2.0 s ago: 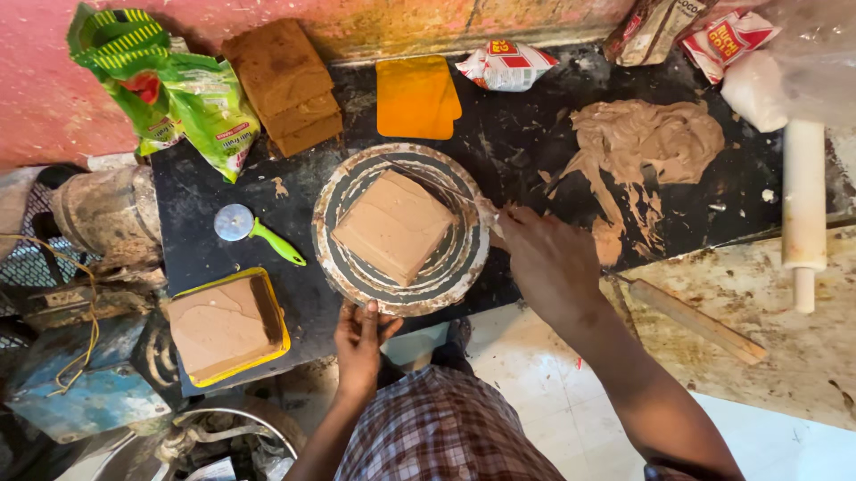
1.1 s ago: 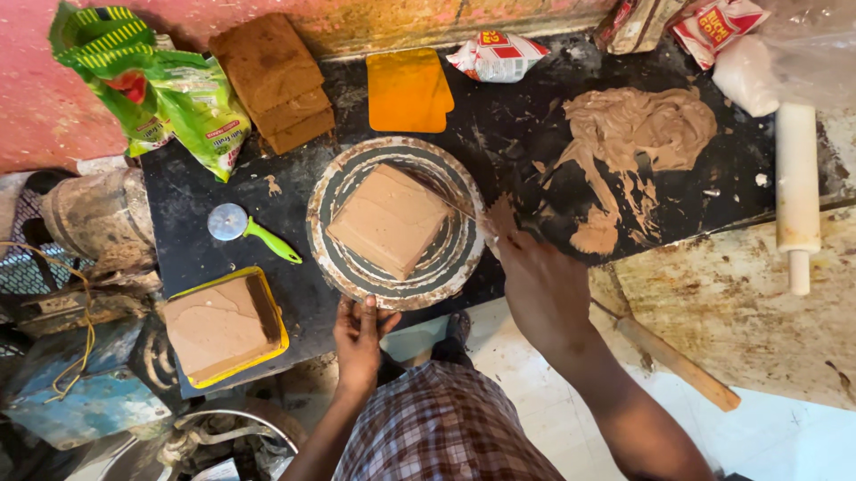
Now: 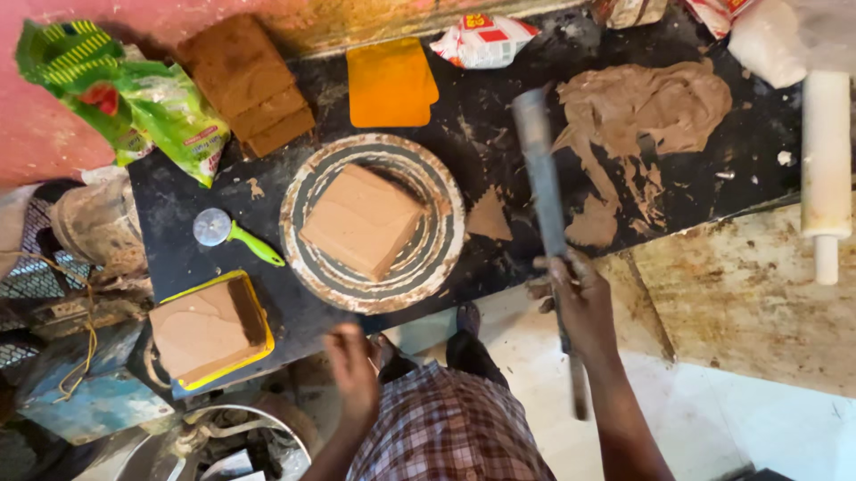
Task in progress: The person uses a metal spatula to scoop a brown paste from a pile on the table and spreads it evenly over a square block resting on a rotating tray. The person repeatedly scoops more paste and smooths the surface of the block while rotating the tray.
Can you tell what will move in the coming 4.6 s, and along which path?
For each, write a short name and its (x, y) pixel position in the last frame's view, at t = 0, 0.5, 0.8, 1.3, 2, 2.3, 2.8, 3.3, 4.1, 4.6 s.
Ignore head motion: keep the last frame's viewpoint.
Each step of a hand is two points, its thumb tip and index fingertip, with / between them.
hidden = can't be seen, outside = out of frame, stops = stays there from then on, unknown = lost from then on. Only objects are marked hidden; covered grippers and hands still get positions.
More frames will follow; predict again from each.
long metal spatula with wooden handle: (552, 234) (565, 223) (563, 214) (568, 241) (505, 243) (552, 231) (581, 236) (552, 208) stops
triangular serrated icing comb: (488, 216) (488, 216) (488, 216) (488, 216) (488, 216) (488, 216) (492, 226) (481, 215) (565, 237) (580, 232)
left hand: (347, 323)/(354, 323) (533, 295)/(536, 301) (542, 290)/(541, 304) (529, 308)/(526, 315) (520, 291)/(514, 291) (558, 279)/(559, 284) (500, 254)/(473, 227) (492, 260)/(470, 241) (554, 212)/(559, 213) (579, 215)/(576, 220)
right hand: (553, 266)/(549, 249) (561, 244)/(552, 228) (559, 252)/(551, 248) (725, 120)/(726, 112) (644, 214)/(659, 181) (613, 218)/(616, 191) (584, 249)/(592, 211) (481, 238)/(498, 214) (558, 253)/(553, 242) (572, 248)/(567, 240)

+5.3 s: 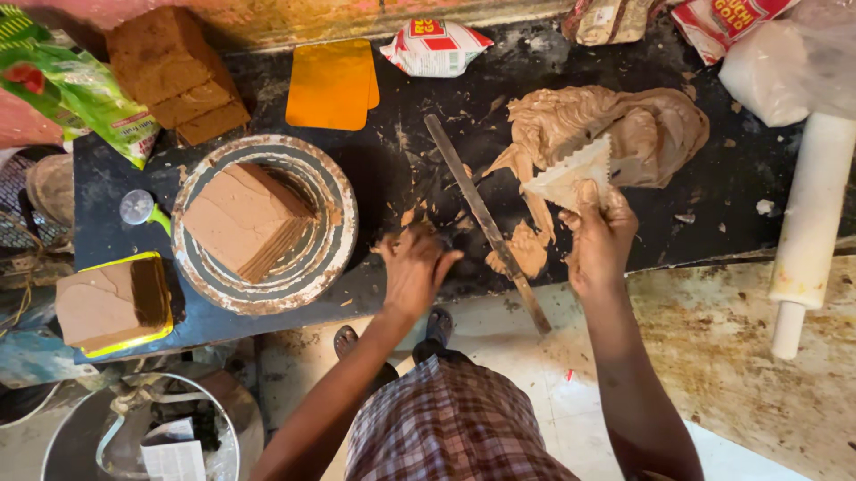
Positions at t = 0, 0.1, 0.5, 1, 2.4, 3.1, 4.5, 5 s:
round rotating cake tray: (265, 224) (265, 224) (265, 224) (258, 217) (231, 206) (223, 211) (200, 207) (202, 205)
square chocolate-frosted cake: (247, 220) (247, 220) (247, 220) (247, 220) (200, 194) (189, 201) (187, 211) (194, 209)
triangular serrated icing comb: (575, 176) (565, 176) (539, 205) (355, 174) (239, 175) (240, 227) (245, 167) (244, 209)
left hand: (458, 257)/(440, 252) (459, 263)/(440, 230) (365, 321)/(356, 298) (152, 267)/(176, 248) (175, 242)/(191, 227) (175, 249)/(188, 232) (185, 273)/(200, 255) (197, 275)/(211, 259)
right hand: (583, 186)/(580, 176) (576, 194)/(571, 185) (552, 219)/(552, 208) (376, 194)/(383, 168) (283, 201)/(273, 174) (290, 256)/(284, 224) (291, 198)/(286, 171) (291, 239)/(289, 211)

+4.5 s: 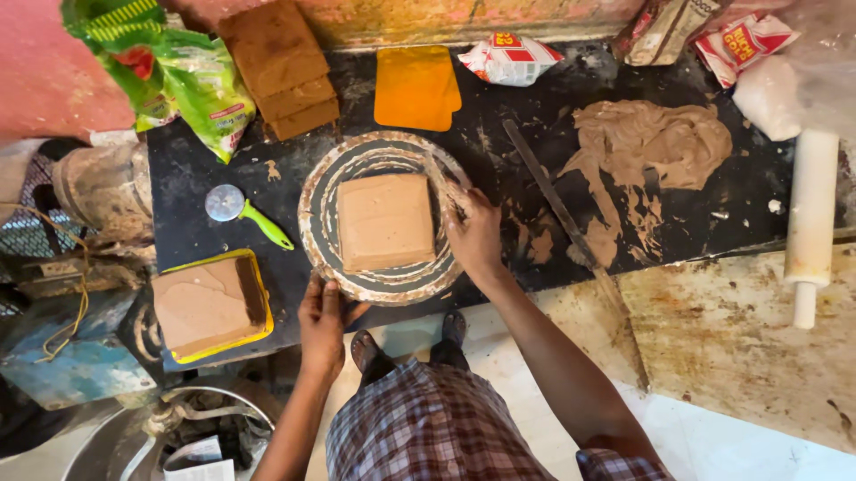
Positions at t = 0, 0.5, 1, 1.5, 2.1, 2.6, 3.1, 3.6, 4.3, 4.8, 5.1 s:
square chocolate-frosted cake: (385, 222) (387, 219) (386, 222) (392, 220) (403, 218) (405, 215) (403, 214) (406, 210) (408, 206) stops
triangular serrated icing comb: (439, 182) (443, 220) (463, 268) (542, 297) (476, 189) (462, 191) (457, 240) (547, 279) (511, 199) (466, 180) (457, 182)
left hand: (332, 283)/(336, 265) (339, 285)/(344, 269) (350, 297)/(340, 277) (344, 296)/(343, 279) (343, 283)/(343, 270) (352, 287)/(350, 270) (360, 292)/(356, 276) (381, 297)/(379, 287) (352, 281)/(356, 277) (367, 293)/(368, 287) (370, 293)/(369, 287)
right hand: (449, 210)/(450, 185) (456, 248)/(454, 223) (480, 300)/(477, 286) (550, 309)/(542, 294) (480, 220)/(484, 199) (468, 222)/(473, 199) (466, 272)/(465, 244) (548, 286)/(550, 279) (519, 228)/(531, 206) (473, 210)/(478, 186) (465, 211)/(467, 189)

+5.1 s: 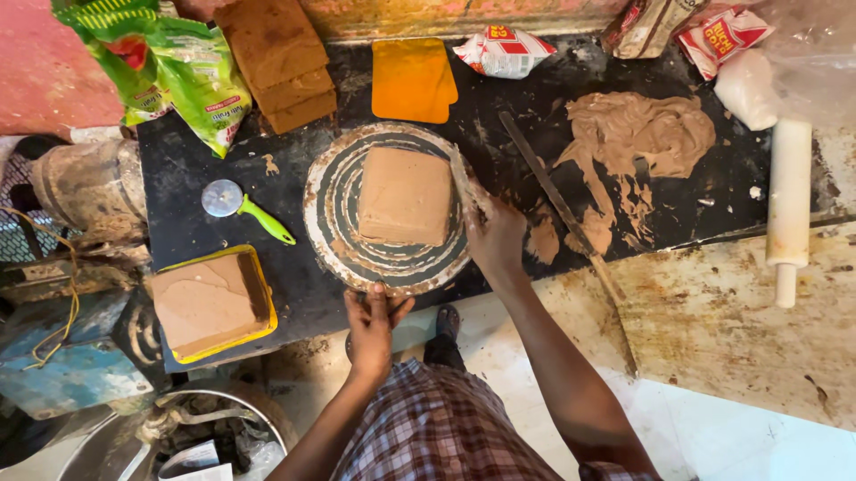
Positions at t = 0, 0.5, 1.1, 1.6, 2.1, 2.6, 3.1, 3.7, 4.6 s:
round rotating cake tray: (393, 210) (395, 211) (399, 217) (402, 208) (394, 214) (455, 227) stops
square chocolate-frosted cake: (405, 196) (407, 198) (405, 202) (402, 194) (390, 200) (457, 213) (472, 210) (476, 197) (476, 197)
triangular serrated icing comb: (460, 175) (462, 224) (588, 230) (554, 233) (520, 213) (556, 212) hidden hidden hidden
left hand: (376, 288)/(374, 283) (387, 292)/(382, 284) (421, 319)/(425, 313) (339, 271)/(336, 258) (355, 279)/(338, 261) (421, 283)/(404, 266) (400, 273)/(384, 258) (394, 120)/(361, 104) (397, 106)/(366, 96)
right hand: (469, 203)/(471, 182) (470, 257)/(471, 230) (574, 260)/(574, 251) (577, 272)/(570, 249) (518, 238)/(509, 221) (568, 205)/(550, 200) (579, 215)/(578, 219) (551, 228)/(562, 219) (546, 232)/(554, 216)

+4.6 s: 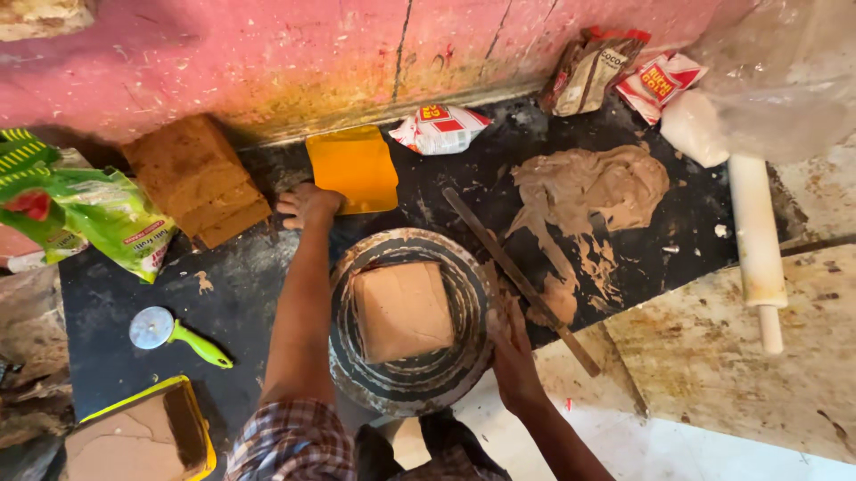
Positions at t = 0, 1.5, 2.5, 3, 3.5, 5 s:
long metal spatula with wooden handle: (522, 282) (522, 282) (609, 280) (609, 275) (604, 369) (332, 429)
round rotating cake tray: (409, 321) (397, 309) (421, 293) (431, 280) (394, 292) (394, 292)
square chocolate-frosted cake: (401, 311) (401, 311) (433, 283) (435, 271) (387, 283) (387, 283)
square gold cake board: (352, 174) (269, 372) (262, 373) (262, 373) (262, 373) (281, 352)
left hand: (340, 194)/(308, 189) (309, 429)/(281, 407) (401, 359)/(374, 338) (392, 349)/(392, 331) (305, 433)/(296, 412) (288, 465)/(254, 428)
right hand: (497, 319)/(507, 294) (535, 293)/(547, 281) (579, 251)/(573, 224) (610, 297)/(603, 269) (605, 386)/(591, 381) (364, 440)/(340, 415)

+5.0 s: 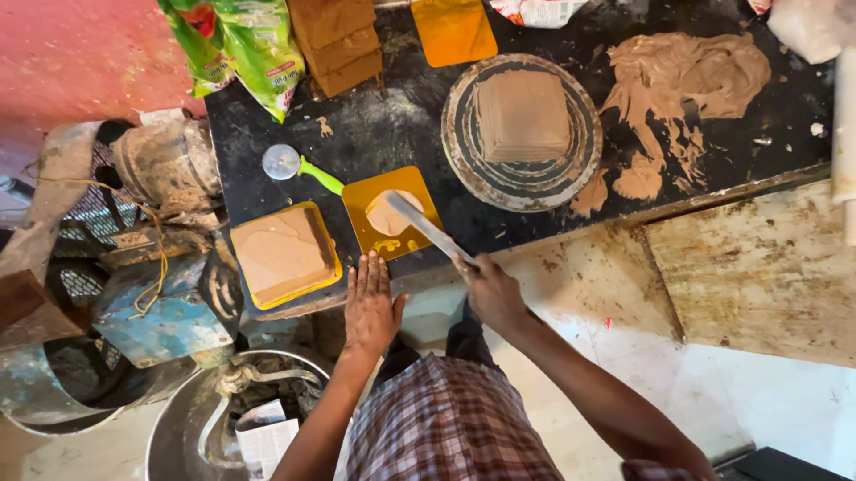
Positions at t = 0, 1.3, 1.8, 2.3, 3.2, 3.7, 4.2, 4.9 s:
long metal spatula with wooden handle: (459, 255) (632, 260) (755, 200) (700, 234) (609, 244) (659, 188) (618, 278) (553, 253)
round rotating cake tray: (522, 132) (563, 131) (555, 141) (539, 144) (539, 144) (539, 144) (534, 142) (533, 118)
square chocolate-frosted cake: (522, 116) (563, 119) (555, 127) (538, 128) (538, 128) (538, 128) (532, 126) (536, 107)
left hand: (407, 294)/(380, 261) (528, 187)/(523, 176) (511, 199)/(510, 203) (588, 251)/(580, 240) (572, 278)/(563, 287) (624, 252)/(608, 250) (460, 180)/(457, 176) (485, 176)/(482, 175)
right hand: (474, 282)/(455, 257) (633, 272)/(644, 239) (747, 204)/(753, 174) (694, 244)/(690, 241) outside (705, 181)/(692, 156) (627, 318)/(635, 320) (551, 310)/(553, 299)

